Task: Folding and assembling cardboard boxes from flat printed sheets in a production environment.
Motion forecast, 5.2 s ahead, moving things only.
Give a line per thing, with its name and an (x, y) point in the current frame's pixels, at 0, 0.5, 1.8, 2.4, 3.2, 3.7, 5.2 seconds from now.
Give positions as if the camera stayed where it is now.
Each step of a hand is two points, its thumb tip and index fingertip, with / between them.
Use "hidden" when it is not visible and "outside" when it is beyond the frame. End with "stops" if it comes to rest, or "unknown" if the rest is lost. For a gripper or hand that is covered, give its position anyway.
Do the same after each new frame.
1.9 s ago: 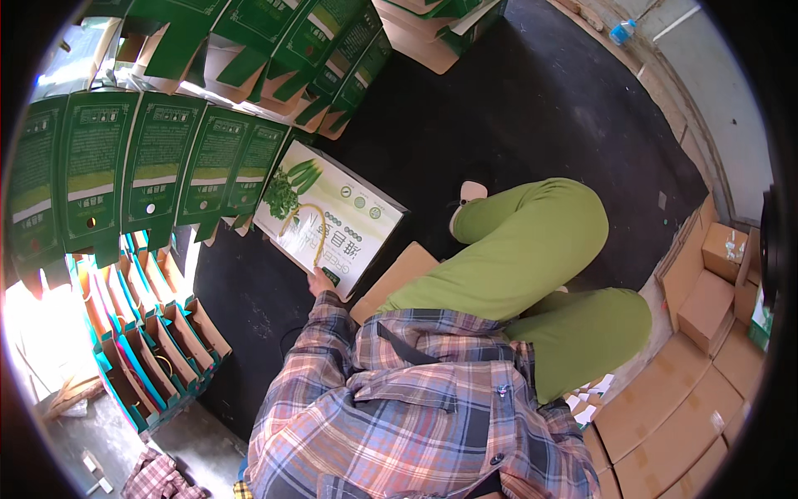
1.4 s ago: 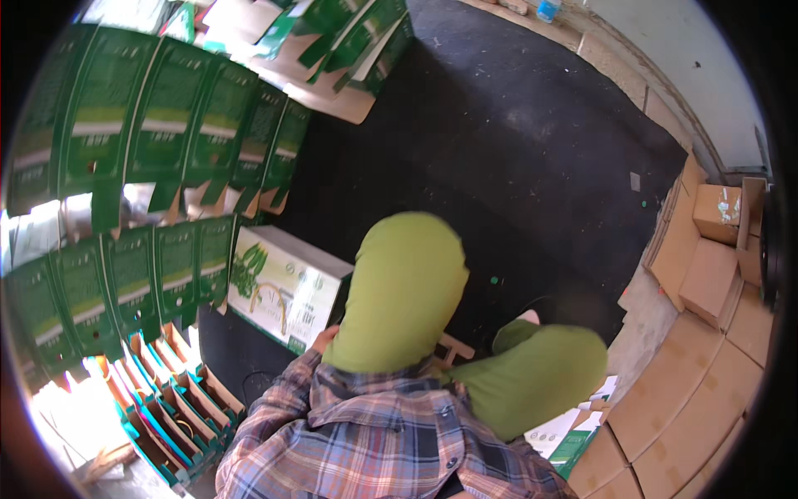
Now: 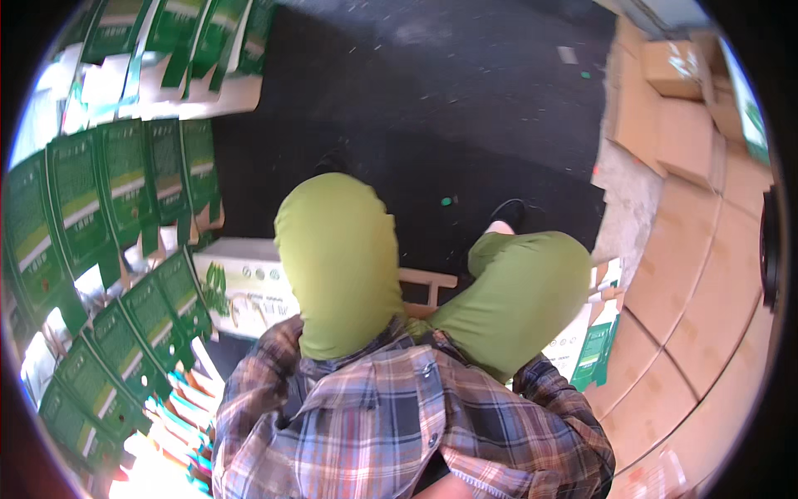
green and white radish gift box: (577, 343) (577, 343) (560, 359) (616, 227) (436, 204) (441, 229) (432, 225)
right hand: (444, 321)/(442, 319) (471, 314)/(467, 311) (539, 350)/(537, 340) (667, 347)/(668, 320) (578, 164)/(618, 157) (572, 179)/(626, 167) (554, 238)/(572, 185)

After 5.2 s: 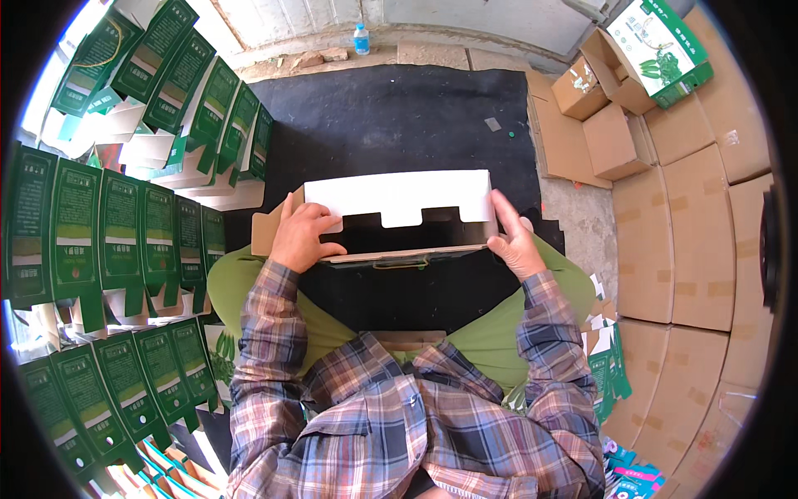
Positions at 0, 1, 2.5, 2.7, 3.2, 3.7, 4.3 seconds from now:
green and white radish gift box: (393, 222) (399, 215) (402, 201) (408, 216) stops
left hand: (340, 244)/(337, 218) (363, 235)/(357, 206) (297, 207)/(313, 205) (311, 214)/(326, 214) (338, 220)/(333, 204) (345, 223)/(336, 208) (372, 254)/(371, 215)
right hand: (489, 227)/(494, 193) (458, 242)/(459, 201) (504, 206)/(496, 209) (498, 223)/(487, 223) (495, 211)/(489, 206) (488, 203)/(482, 204) (463, 252)/(462, 214)

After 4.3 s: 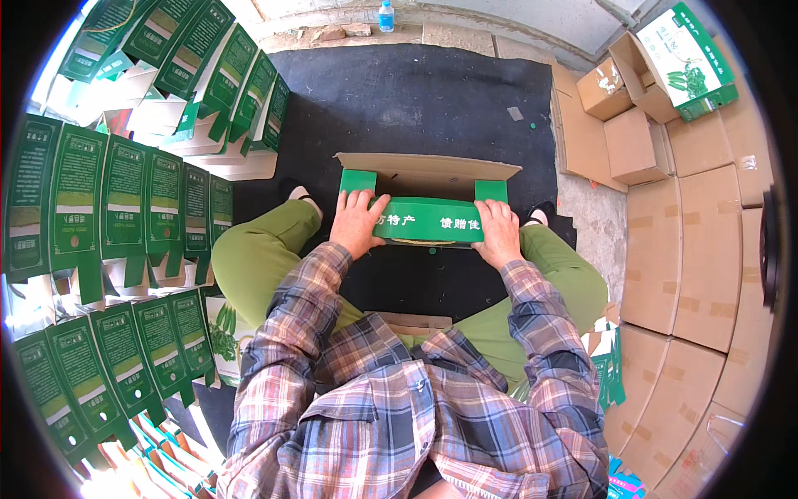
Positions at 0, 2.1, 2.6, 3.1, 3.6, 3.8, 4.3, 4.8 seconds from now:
green and white radish gift box: (424, 203) (229, 353) (251, 339) (234, 345) (215, 351) stops
green and white radish gift box: hidden hidden hidden (531, 375) (553, 386) (549, 386) (554, 385) (623, 339)
left hand: (385, 234)/(388, 194) (247, 413)/(244, 397) (248, 383)/(256, 368) (236, 380)/(235, 388) (179, 265)/(168, 248) (292, 200)/(297, 179) (359, 221)/(369, 210) (367, 219)/(375, 208)
right hand: (477, 240)/(480, 201) (513, 177)/(513, 162) (530, 186)/(529, 170) (598, 244)/(599, 237) (503, 378)/(499, 378) (499, 381)/(491, 379) (515, 382)/(508, 376) (613, 340)/(610, 332)

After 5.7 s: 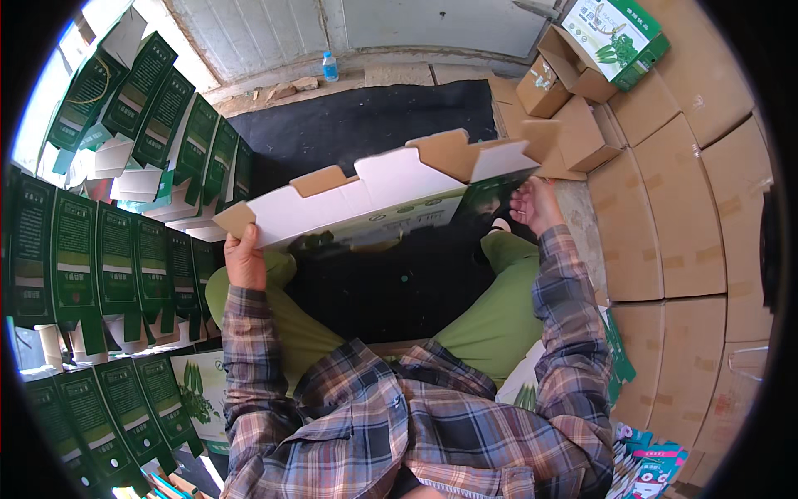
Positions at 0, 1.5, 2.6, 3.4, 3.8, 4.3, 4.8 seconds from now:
green and white radish gift box: (387, 197) (371, 216) (365, 220) (371, 221) (370, 222) (388, 242) (381, 206)
left hand: (248, 224)/(247, 212) (256, 238)/(236, 207) (307, 253)/(289, 232) (355, 259)/(342, 229) (347, 261)/(332, 231) (304, 227)/(322, 231) (279, 229)/(294, 222)
right hand: (528, 174)/(517, 182) (495, 215)/(494, 182) (459, 224)/(456, 210) (445, 250)/(438, 210) (447, 243)/(443, 211) (479, 219)/(469, 227) (477, 209)/(472, 205)

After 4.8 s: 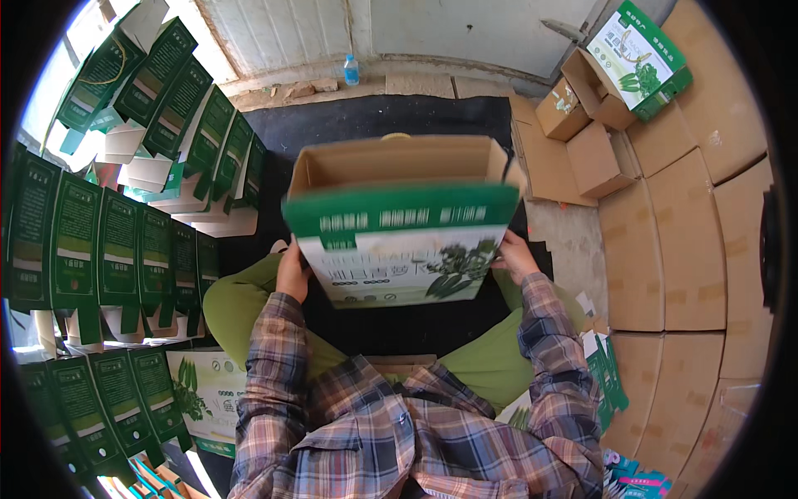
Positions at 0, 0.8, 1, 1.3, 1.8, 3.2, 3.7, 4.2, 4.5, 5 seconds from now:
green and white radish gift box: (401, 225) (407, 248) (405, 250) (401, 248) (402, 246) (392, 243) (334, 168) (138, 407) (203, 416) (216, 415)
left hand: (292, 234)/(307, 227) (341, 255)/(333, 232) (346, 264)/(336, 234) (346, 272)/(339, 240) (341, 253)/(342, 235) (384, 279)/(378, 244) (291, 272)/(258, 229) outside/(164, 466) (215, 467)/(215, 446) (216, 462)/(221, 443)
right hand: (494, 233)/(489, 227) (494, 240)/(490, 239) (489, 246)/(488, 231) (475, 241)/(475, 231) (458, 276)/(456, 239) (400, 332)/(379, 302) (499, 364)/(500, 316) (465, 225)/(457, 213) (462, 234)/(454, 222) (466, 239)/(457, 227)

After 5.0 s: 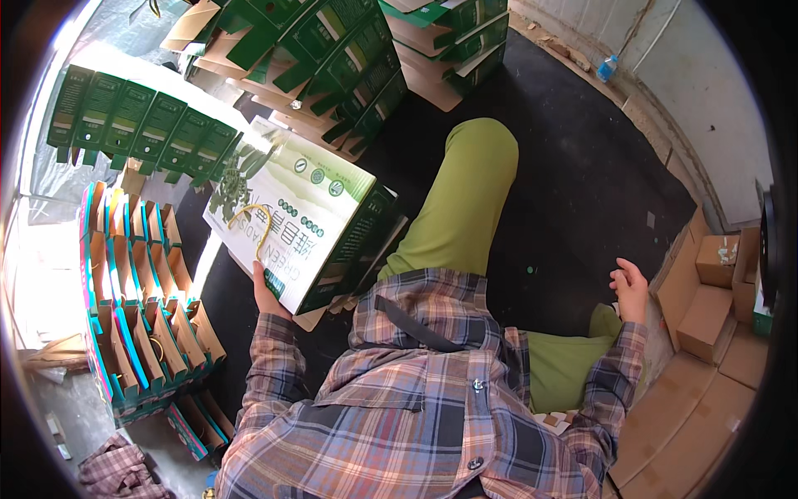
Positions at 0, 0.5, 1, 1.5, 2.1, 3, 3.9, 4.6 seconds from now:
green and white radish gift box: (390, 247) (395, 229) (385, 242) (345, 216) hidden hidden hidden hidden
green and white radish gift box: (372, 258) (372, 258) (368, 234) (323, 201) (349, 162) (349, 162) hidden hidden
green and white radish gift box: (297, 222) (298, 220) (290, 216) (252, 182) (281, 143) stops
flat printed radish box sheet: (558, 420) (558, 420) (558, 420) (558, 420) (558, 420) (558, 420) (558, 420) (590, 472)
left hand: (255, 259)/(274, 247) (392, 249)/(395, 238) (385, 262)/(377, 246) (349, 230)/(340, 215) (389, 150)/(379, 135) (359, 135)/(352, 122) (538, 170)/(555, 168) (514, 246)/(527, 244)
right hand: (618, 271)/(618, 257) (617, 281)/(618, 267) (622, 289)/(624, 278) (620, 293)/(621, 282) (627, 302)/(629, 294) (659, 322)/(661, 315) (497, 425)/(497, 422) (500, 434)/(499, 423)

